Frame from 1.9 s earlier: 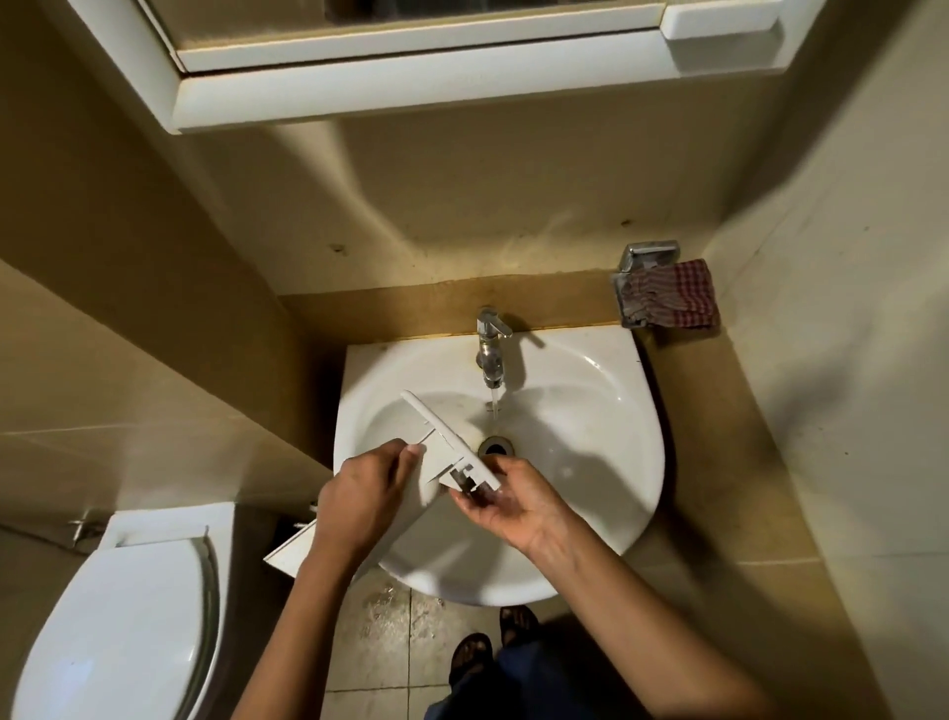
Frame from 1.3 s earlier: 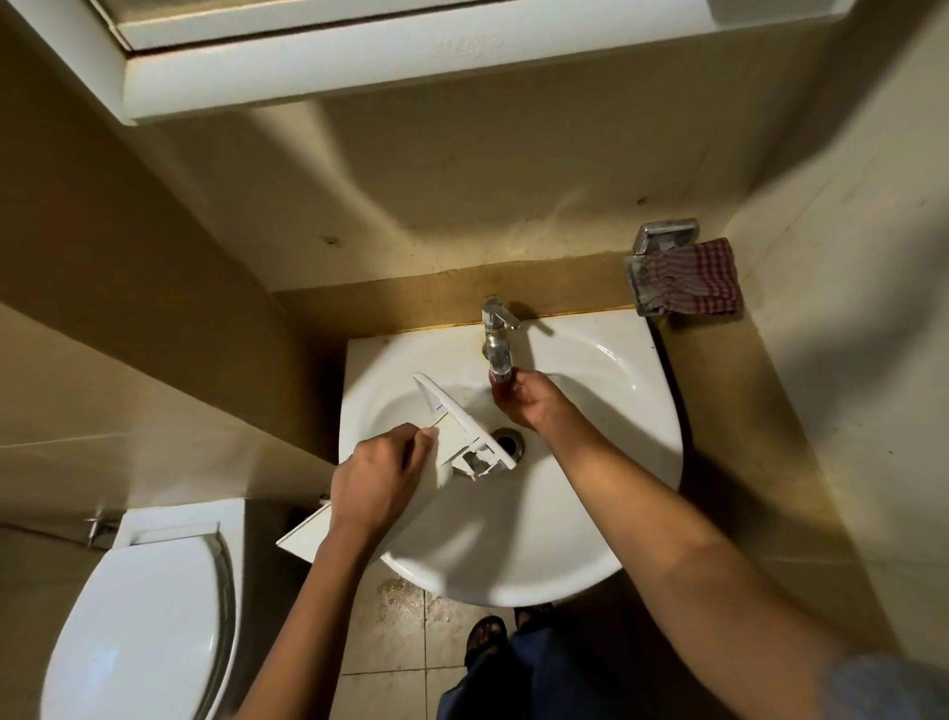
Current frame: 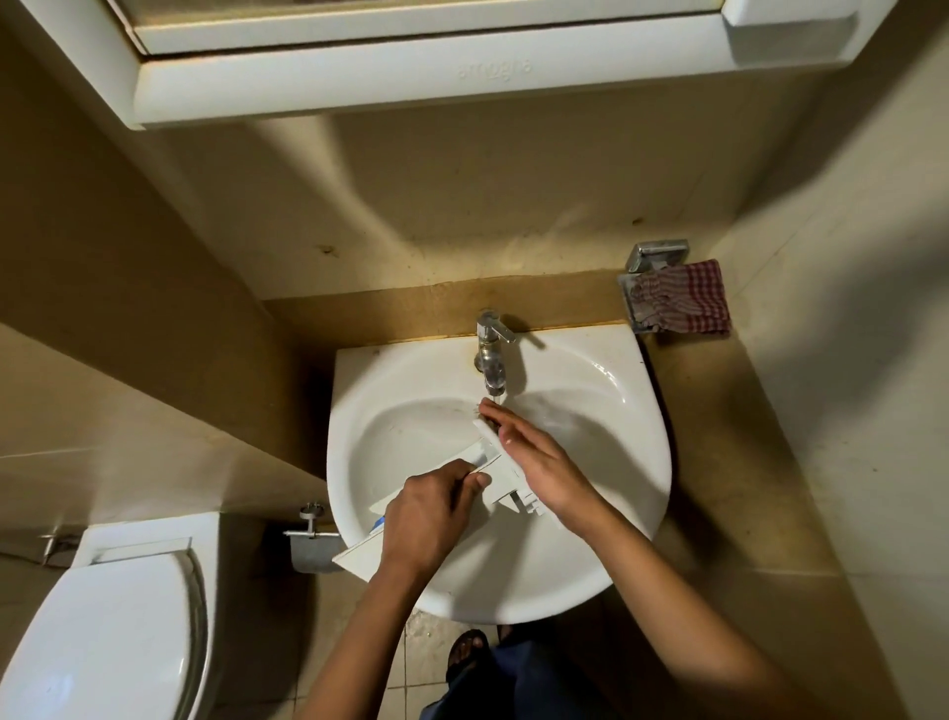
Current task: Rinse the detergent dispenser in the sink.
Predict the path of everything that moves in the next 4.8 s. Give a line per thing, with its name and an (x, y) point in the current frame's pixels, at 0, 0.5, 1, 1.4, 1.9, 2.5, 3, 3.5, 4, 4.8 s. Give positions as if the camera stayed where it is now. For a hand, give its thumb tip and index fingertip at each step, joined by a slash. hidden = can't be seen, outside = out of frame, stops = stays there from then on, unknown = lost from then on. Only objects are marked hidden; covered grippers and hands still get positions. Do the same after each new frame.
white detergent dispenser drawer with blue insert: (463, 497) (447, 497) (399, 526) (369, 529) (380, 521) (369, 518) (409, 530) (478, 509) (517, 486) (519, 491)
left hand: (480, 466)/(474, 478) (460, 458)/(448, 478) (387, 475)/(371, 517) (369, 442)/(349, 491) (377, 434)/(384, 468) (363, 432)/(356, 481) (356, 457)/(368, 479) (416, 473)/(439, 487) (468, 461)/(481, 470) (479, 461)/(487, 472)
right hand: (499, 431)/(477, 410) (472, 405)/(451, 405) (465, 436)/(464, 449) (497, 398)/(491, 401) (405, 408)/(384, 408) (421, 437)/(412, 479) (481, 443)/(468, 464) (523, 439)/(529, 454) (561, 421)/(555, 431) (487, 419)/(476, 408)

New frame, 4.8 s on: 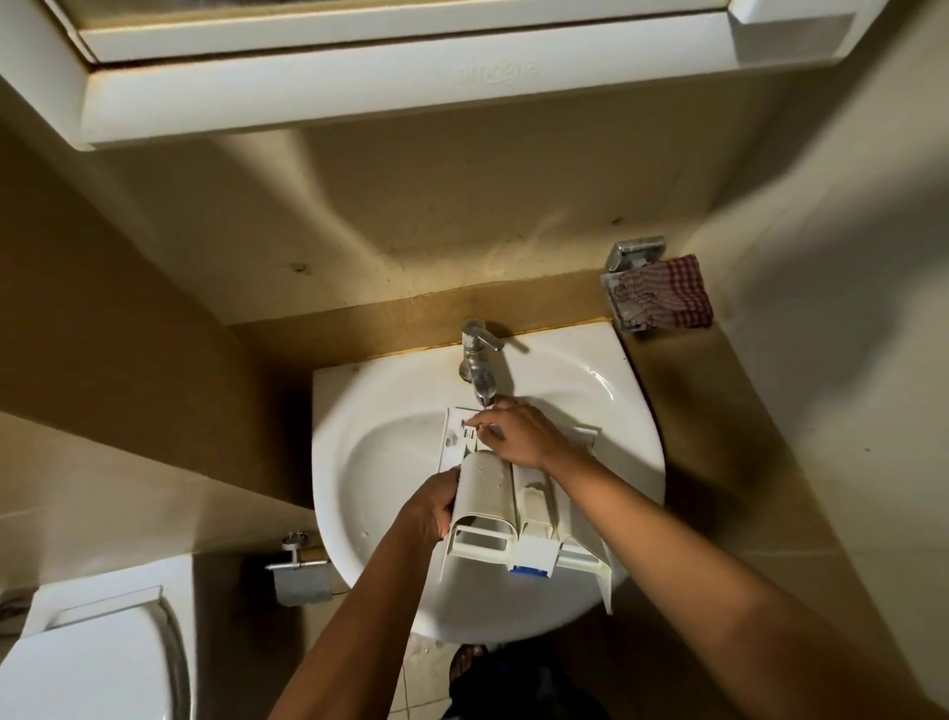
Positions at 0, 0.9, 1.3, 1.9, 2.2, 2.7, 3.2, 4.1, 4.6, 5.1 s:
white detergent dispenser drawer with blue insert: (519, 500) (491, 505) (477, 503) (466, 502) (465, 507) (451, 507) (441, 507) (449, 502) (442, 500) (435, 499)
left hand: (474, 474)/(484, 484) (437, 482)/(455, 486) (420, 484)/(440, 490) (404, 502)/(420, 497) (396, 500)/(415, 496) (381, 498)/(401, 497) (374, 512)/(398, 502) (368, 541)/(398, 510) unknown
right hand: (479, 430)/(466, 420) (472, 430)/(498, 443) (495, 435)/(500, 434) (497, 421)/(485, 412) (490, 430)/(487, 413) (473, 439)/(481, 412) (467, 435)/(471, 428) (452, 433)/(436, 435) (454, 501)/(440, 455) (489, 425)/(480, 435)

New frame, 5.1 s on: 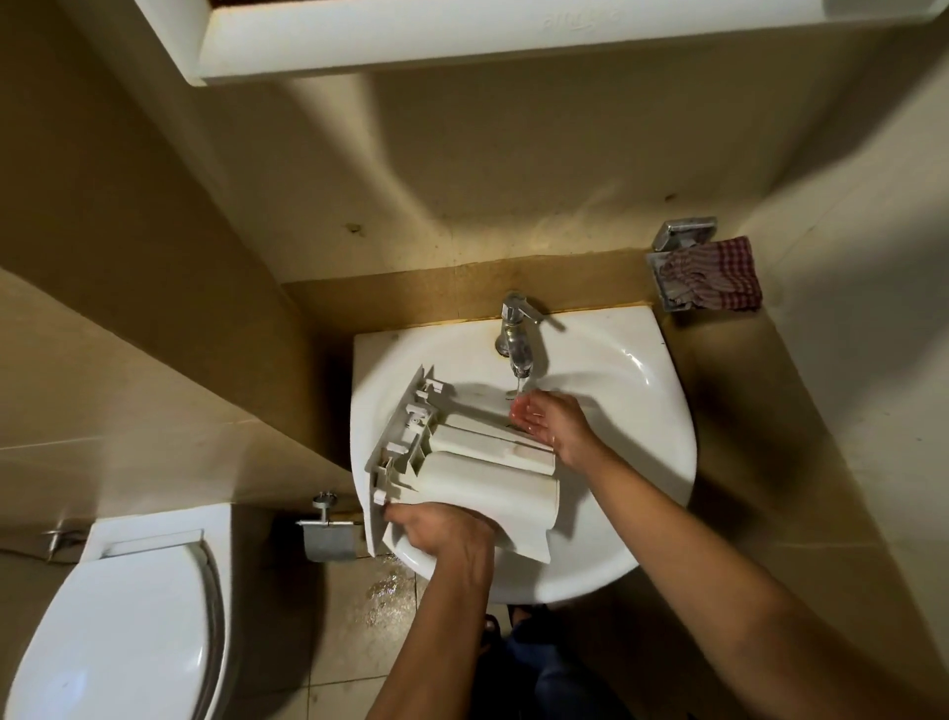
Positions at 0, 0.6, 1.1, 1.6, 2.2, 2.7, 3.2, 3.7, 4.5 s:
white detergent dispenser drawer with blue insert: (467, 462) (458, 464) (449, 473) (434, 465) (466, 418) (453, 444) (465, 476) (482, 469) (512, 463)
left hand: (387, 509)/(421, 491) (373, 501)/(411, 489) (381, 506)/(420, 497) (414, 496)/(407, 480) (357, 446)/(351, 467) (368, 453)/(406, 457) (401, 473)/(426, 491) (450, 493)/(456, 506) (524, 502)/(494, 511)
right hand: (523, 397)/(514, 406) (501, 397)/(490, 400) (511, 486)/(491, 453) (510, 466)/(484, 430) (520, 328)/(520, 353) (521, 395)/(512, 404) (508, 423)/(506, 442) (532, 396)/(532, 408) (544, 383)/(539, 383)

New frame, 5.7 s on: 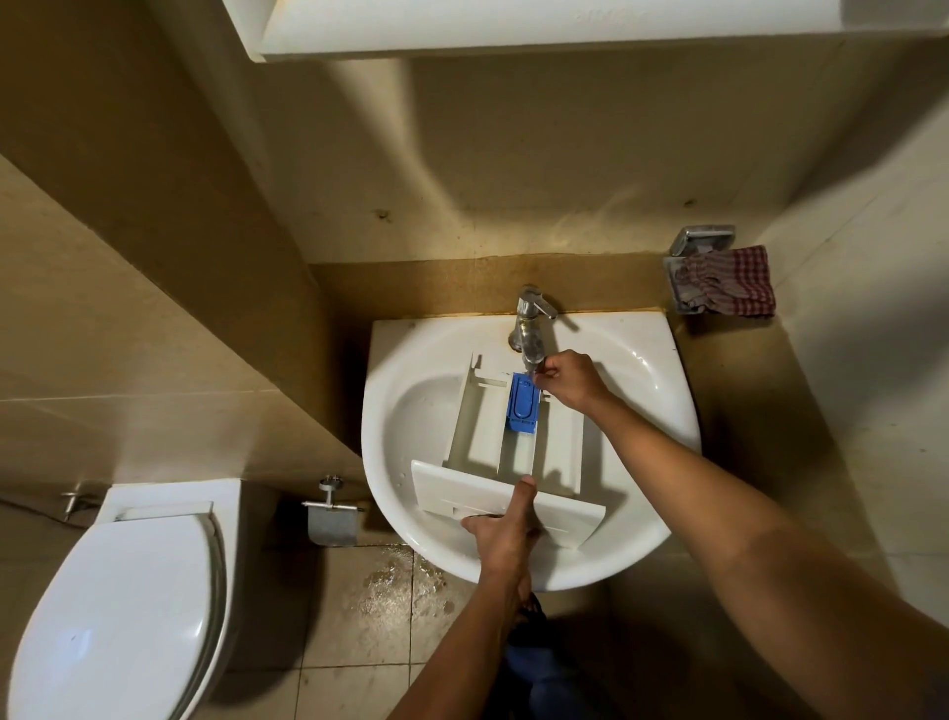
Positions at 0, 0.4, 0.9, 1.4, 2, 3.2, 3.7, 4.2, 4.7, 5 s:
white detergent dispenser drawer with blue insert: (515, 448) (515, 449) (509, 450) (463, 449) (446, 421) (464, 399) (448, 382) (456, 380) (475, 432) (478, 456)
left hand: (534, 476)/(495, 496) (539, 472)/(496, 496) (526, 493)/(489, 502) (471, 497)/(426, 492) (442, 507)/(441, 483) (443, 453)/(398, 382) (456, 446)/(415, 345) (439, 447)/(457, 357) (479, 447)/(422, 386) (440, 445)/(428, 438)
right hand: (533, 381)/(535, 379) (534, 381)/(535, 377) (539, 380)/(537, 381) (540, 383)/(539, 385) (537, 331)/(516, 344) (548, 426)/(541, 408) (548, 453)/(536, 435) (552, 452)/(541, 436) (569, 445)/(558, 429) (591, 362)/(579, 343)

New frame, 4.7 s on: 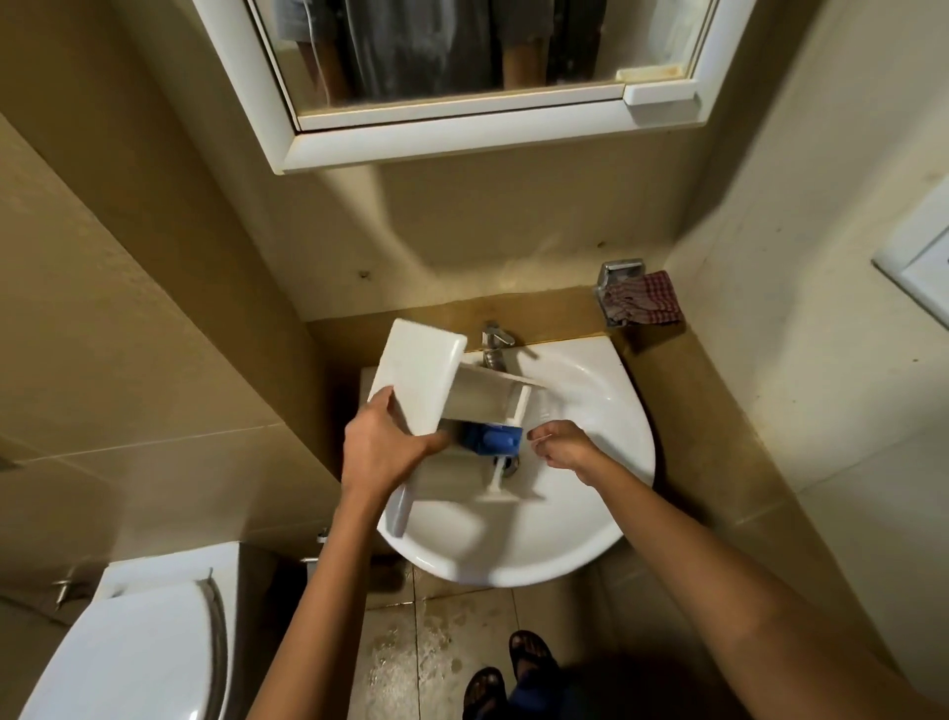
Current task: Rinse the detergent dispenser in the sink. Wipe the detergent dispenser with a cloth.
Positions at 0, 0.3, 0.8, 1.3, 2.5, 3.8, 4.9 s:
white detergent dispenser drawer with blue insert: (449, 428) (456, 452) (452, 456) (472, 445) (489, 424) outside hidden
red checkered cloth: (642, 298) (642, 298) (642, 298) (642, 298) (639, 297) (337, 490) hidden
left hand: (453, 436)/(404, 397) (422, 443)/(413, 444) (409, 457)/(406, 459) (431, 443)/(427, 450) (445, 423)/(444, 428) outside unknown
right hand: (538, 450)/(528, 439) (547, 376)/(535, 363) (506, 346)/(506, 354) (565, 424)/(554, 431) (636, 312)/(638, 298) (312, 488)/(313, 478) unknown

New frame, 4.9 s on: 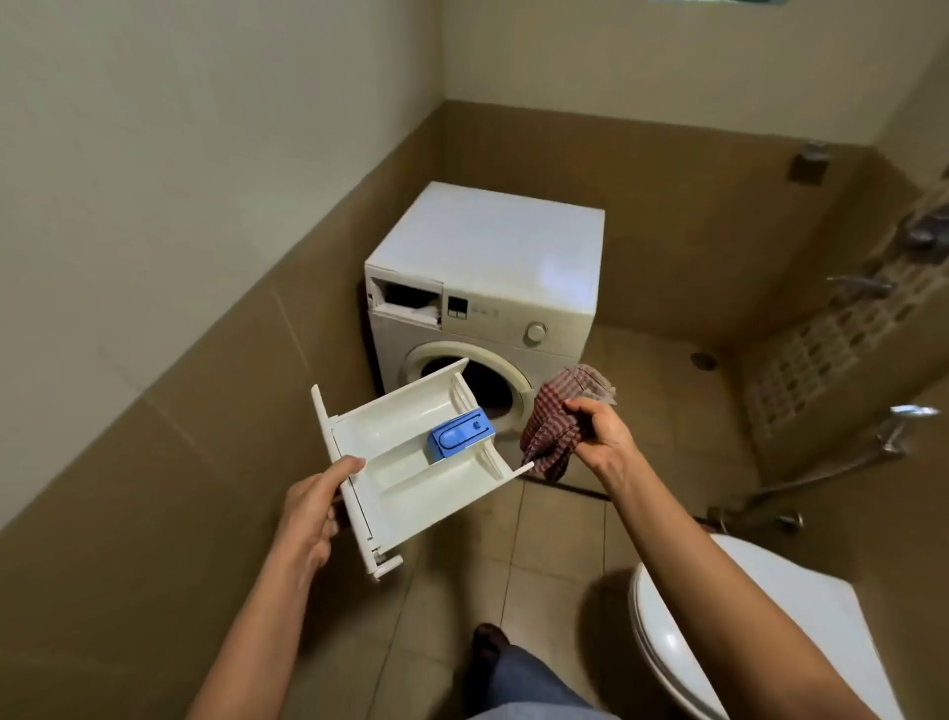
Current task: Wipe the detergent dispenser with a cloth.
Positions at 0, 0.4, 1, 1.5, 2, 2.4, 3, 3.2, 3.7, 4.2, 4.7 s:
white detergent dispenser drawer with blue insert: (412, 460) (402, 325) (414, 237) (443, 195) (451, 179) (456, 179) (478, 178) (480, 183) stops
red checkered cloth: (560, 419) (518, 305) (507, 258) (531, 241) (531, 200) (521, 201) (526, 174) (529, 176) (494, 150) (466, 176) (502, 178)
left hand: (363, 465)/(363, 473) (365, 327)/(362, 335) (391, 230)/(386, 236) (441, 178)/(428, 193) (465, 166)/(440, 167) (478, 173)/(457, 166) (490, 155)/(486, 160) (477, 157)/(487, 162) (466, 160)/(474, 161) stops
right hand: (561, 409)/(560, 397) (518, 302)/(521, 291) (514, 259)/(515, 247) (537, 243)/(534, 226) (541, 183)/(540, 191) (523, 190)/(529, 202) (528, 169)/(531, 161) (534, 166)/(535, 161) (485, 147)/(485, 159) (452, 164)/(467, 156) (498, 154)/(513, 147)

